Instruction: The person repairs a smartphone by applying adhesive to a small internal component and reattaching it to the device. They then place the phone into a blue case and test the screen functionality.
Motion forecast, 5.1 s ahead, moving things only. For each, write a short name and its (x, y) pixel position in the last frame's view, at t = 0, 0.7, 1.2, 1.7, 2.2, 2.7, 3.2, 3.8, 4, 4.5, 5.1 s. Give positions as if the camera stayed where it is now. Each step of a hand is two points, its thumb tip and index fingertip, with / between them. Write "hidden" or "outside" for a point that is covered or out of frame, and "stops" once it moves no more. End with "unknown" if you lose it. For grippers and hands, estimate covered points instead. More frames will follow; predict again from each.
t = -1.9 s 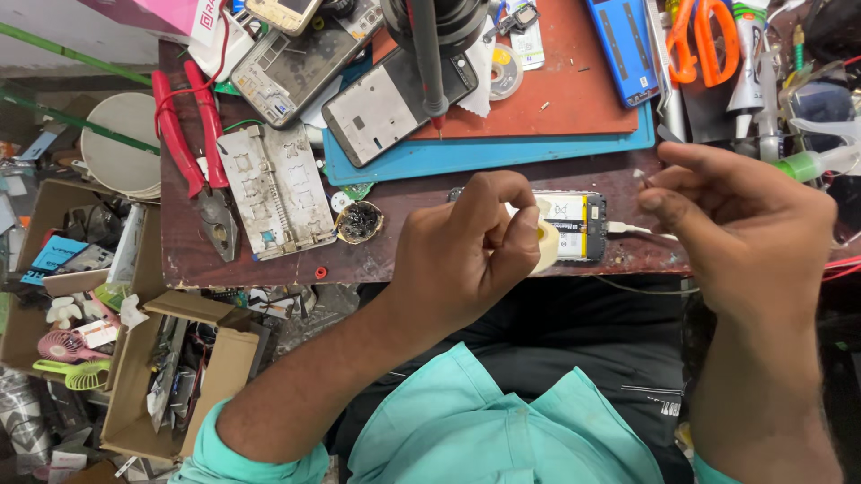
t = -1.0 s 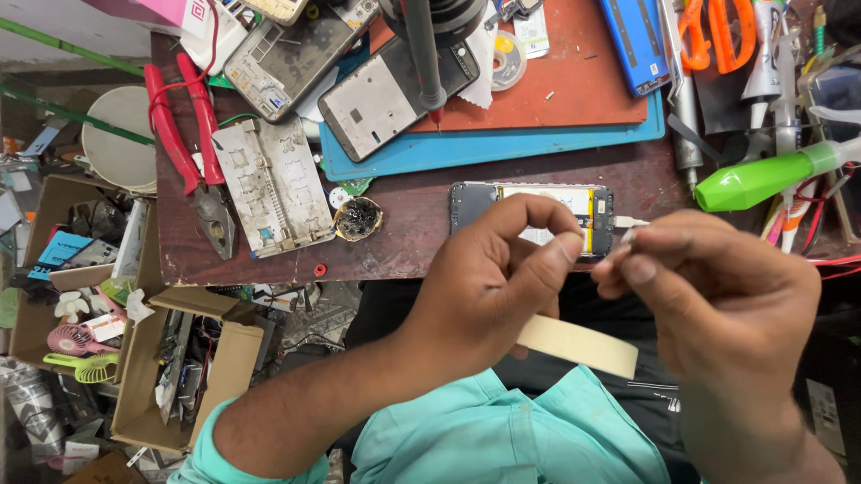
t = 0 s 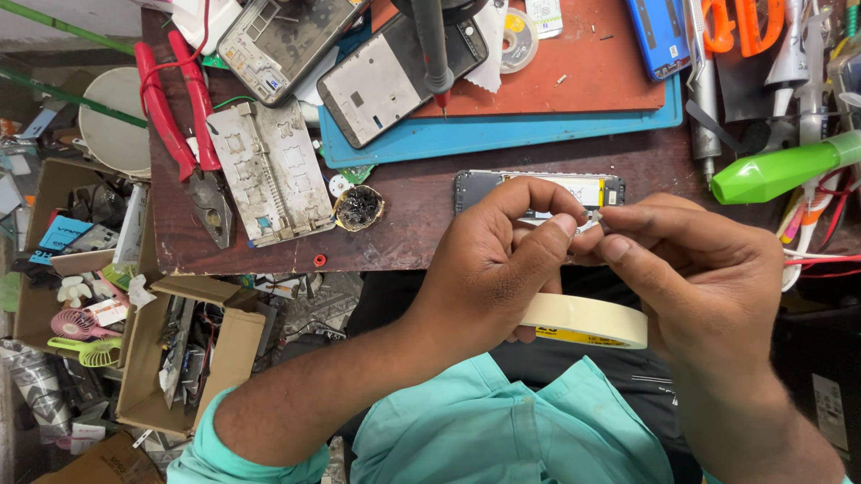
masking tape roll: (583, 320) (643, 265) (659, 227) (645, 223) (631, 237) (620, 234) (755, 55) outside stops
opened smartphone with exposed battery: (541, 208) (541, 208) (541, 208) (541, 208) (541, 208) (541, 208) (541, 208) (541, 208) (576, 151) (583, 156) (599, 197)
small metal blade: (589, 225) (647, 167) (662, 146) (673, 131) (681, 120) stops
tiny piece of masking tape: hidden hidden hidden hidden (641, 186) (627, 185) outside (859, 82) (787, 87) (694, 149) (642, 229)
left hand: (565, 218)/(579, 216) (622, 169)/(632, 171) (652, 155)/(643, 158) (642, 167)/(640, 167) (634, 192)/(631, 189) (616, 199)/(613, 190) (726, 127)/(767, 81) (626, 89)/(617, 47) (556, 186)/(557, 111) (549, 201)/(555, 128) (561, 222)/(558, 191)
right hand: (616, 241)/(610, 221) (658, 194)/(651, 164) (662, 169)/(675, 133) (693, 138)/(698, 119) (653, 192)/(662, 172) (638, 193)/(650, 184) outside/(852, 99) outside/(843, 106) (809, 92)/(785, 106) (715, 151)/(698, 154) (652, 236)/(637, 241)

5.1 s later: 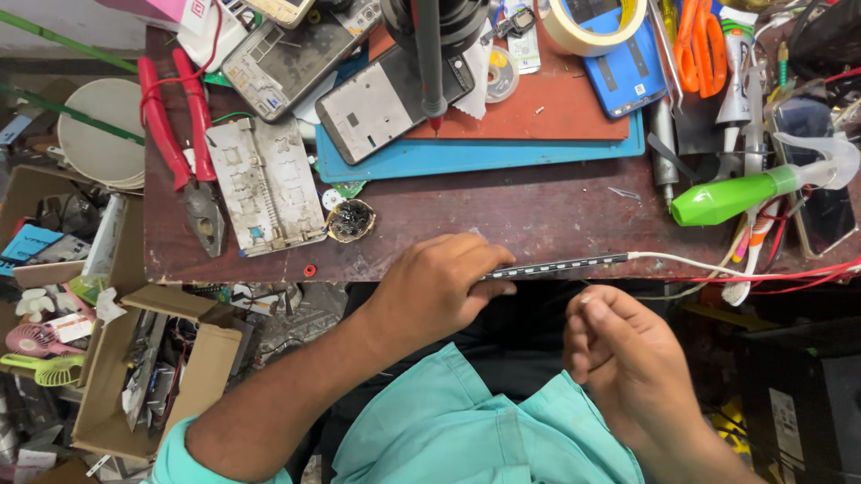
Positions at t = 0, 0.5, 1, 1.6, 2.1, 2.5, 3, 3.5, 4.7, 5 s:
opened smartphone with exposed battery: (541, 269) (517, 230) (519, 225) (530, 227) (546, 233) (543, 220) (544, 213) (542, 215) (511, 223) (514, 222)
tiny piece of masking tape: (587, 297) (571, 291) (580, 316) (560, 270) (568, 248) (564, 241) (545, 247) (534, 242) (537, 241) (545, 240)
left hand: (505, 291)/(502, 262) (512, 275)/(498, 215) (482, 274)/(490, 186) (483, 263)/(483, 222) (497, 272)/(490, 235) (516, 254)/(514, 220) (533, 253)/(523, 238) (525, 250)/(515, 241) (521, 255)/(505, 231) (523, 255)/(508, 224)
right hand: (595, 305)/(582, 308) (582, 300)/(569, 307) (587, 316)/(577, 316) (573, 278)/(561, 273) (580, 256)/(568, 252) (578, 249)/(565, 244) (559, 255)/(550, 248) (549, 259)/(543, 246) (559, 254)/(556, 232) (558, 244)/(560, 229)

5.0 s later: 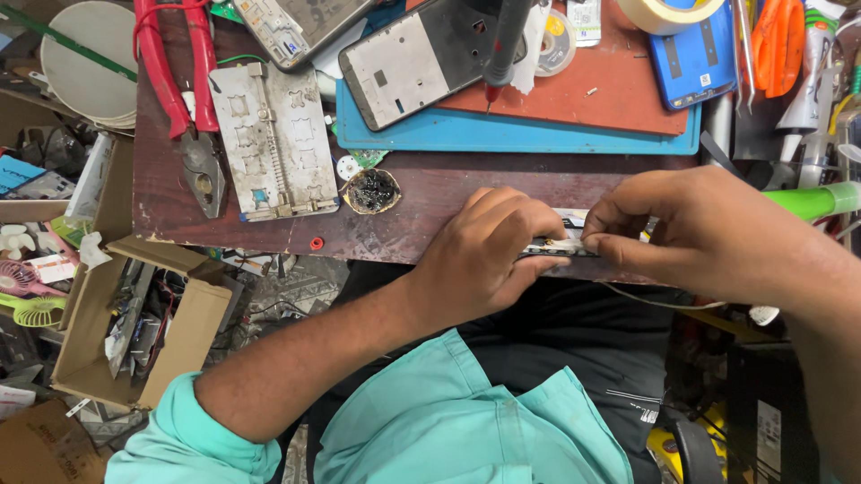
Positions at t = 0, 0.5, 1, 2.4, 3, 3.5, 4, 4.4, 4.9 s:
opened smartphone with exposed battery: (570, 235) (564, 225) (565, 222) (566, 229) (564, 231) (561, 228) (561, 227) (572, 226) (595, 222)
tiny piece of masking tape: (581, 246) (571, 235) (575, 229) (579, 231) (578, 232) (574, 234) hidden hidden hidden
left hand: (559, 262)/(553, 230) (563, 252)/(539, 220) (560, 247)/(543, 212) (564, 249)/(547, 218) (562, 250)/(547, 222) (552, 243)/(559, 240) (546, 249)/(570, 241) (551, 247)/(572, 238) (559, 232)/(581, 222)
right hand: (596, 253)/(598, 235) (585, 234)/(593, 222) (593, 229)/(600, 218) (602, 238)/(611, 221) (598, 241)/(604, 222) (593, 240)/(599, 223) (594, 240)/(604, 225) (610, 234)/(618, 222) (649, 239)/(654, 210)

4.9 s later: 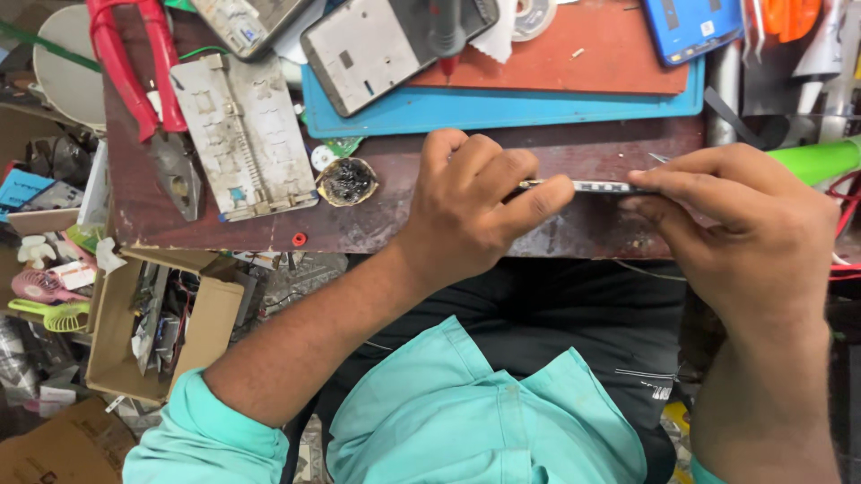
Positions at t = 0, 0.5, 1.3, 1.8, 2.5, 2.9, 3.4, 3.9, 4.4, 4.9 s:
opened smartphone with exposed battery: (581, 187) (586, 174) (591, 183) (588, 180) (584, 191) (583, 190) (581, 189) (568, 199) (548, 219) (548, 212)
left hand: (543, 200)/(564, 187) (552, 177)/(569, 172) (557, 180)/(566, 178) (554, 183)/(560, 181) (568, 202)/(563, 186) (566, 199)/(564, 182) (550, 198)/(568, 198) (536, 213)/(531, 193) (495, 272)/(517, 216) (502, 259)/(532, 201)
right hand: (642, 202)/(645, 169) (647, 194)/(668, 160) (686, 177)/(686, 158) (681, 180)/(686, 156) (654, 213)/(656, 180) (655, 210)/(655, 181) (655, 207)/(654, 178) (657, 223)/(659, 191) (617, 266)/(608, 251) (663, 75)/(696, 30)

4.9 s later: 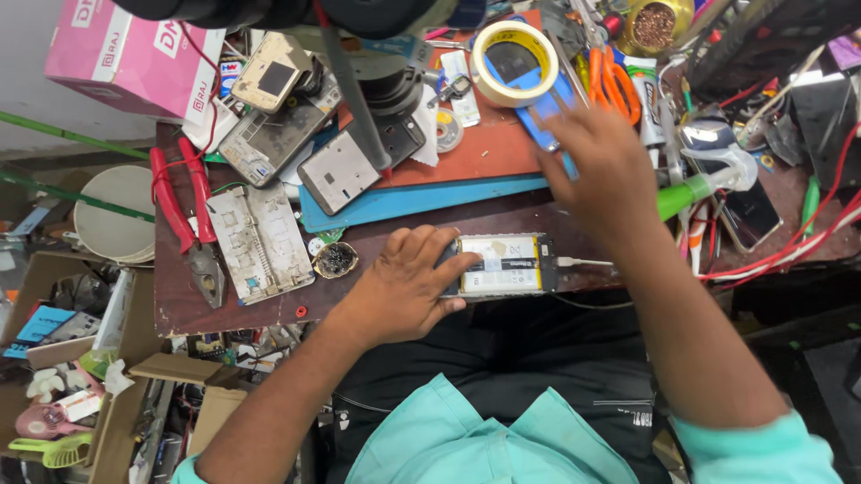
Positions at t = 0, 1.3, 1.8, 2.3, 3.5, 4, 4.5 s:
opened smartphone with exposed battery: (490, 265) (478, 266) (438, 250) stops
blue phone back cover: (545, 118) (494, 169) (465, 273) (466, 288) (446, 282) (444, 293) (447, 297)
left hand: (462, 309)/(475, 258) (471, 300)/(445, 218) (438, 259)/(442, 233) (439, 261)/(448, 247) (436, 262)/(443, 239) (442, 273)/(453, 251) (444, 277)/(457, 254)
right hand: (540, 159)/(547, 130) (542, 228)/(555, 226) (534, 292)/(553, 279) (495, 162)/(498, 151) (489, 251)/(496, 249) (479, 264)/(476, 254) (480, 265)/(478, 259)

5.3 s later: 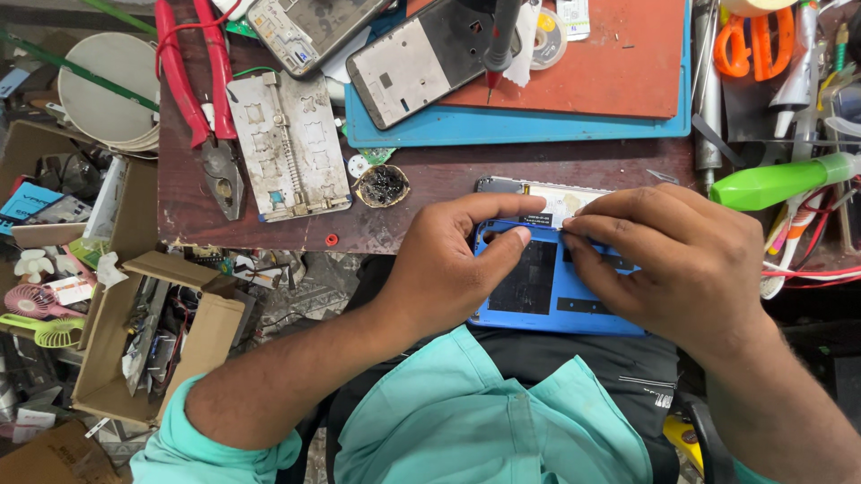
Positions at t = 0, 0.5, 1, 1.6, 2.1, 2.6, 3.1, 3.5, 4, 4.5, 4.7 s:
blue phone back cover: (560, 278) (573, 289) (564, 297) (559, 305) (557, 305) (551, 308) (551, 307) (553, 311) (553, 317) stops
tiny phone side button: hidden hidden (563, 253) (562, 258) (560, 260) (559, 260) (556, 262) (558, 264) (562, 270) (564, 276) (564, 278)
left hand: (522, 237)/(540, 209) (531, 248)/(550, 216) (543, 262)/(542, 242) (549, 271)/(546, 259) (548, 274)/(548, 255) (548, 272)/(547, 259) (541, 278)/(544, 261) (541, 275)/(549, 259) (547, 285)/(552, 266) (544, 294)/(545, 275) (545, 298)/(549, 277)
right hand: (572, 235)/(578, 226) (600, 254)/(595, 226) (593, 272)/(586, 248) (576, 281)/(575, 251) (571, 270)/(580, 256) (570, 271)/(575, 255) (565, 271)/(573, 259) (567, 273)/(575, 260) (571, 279)/(576, 263) (582, 289)/(579, 266) (582, 288)/(580, 267)

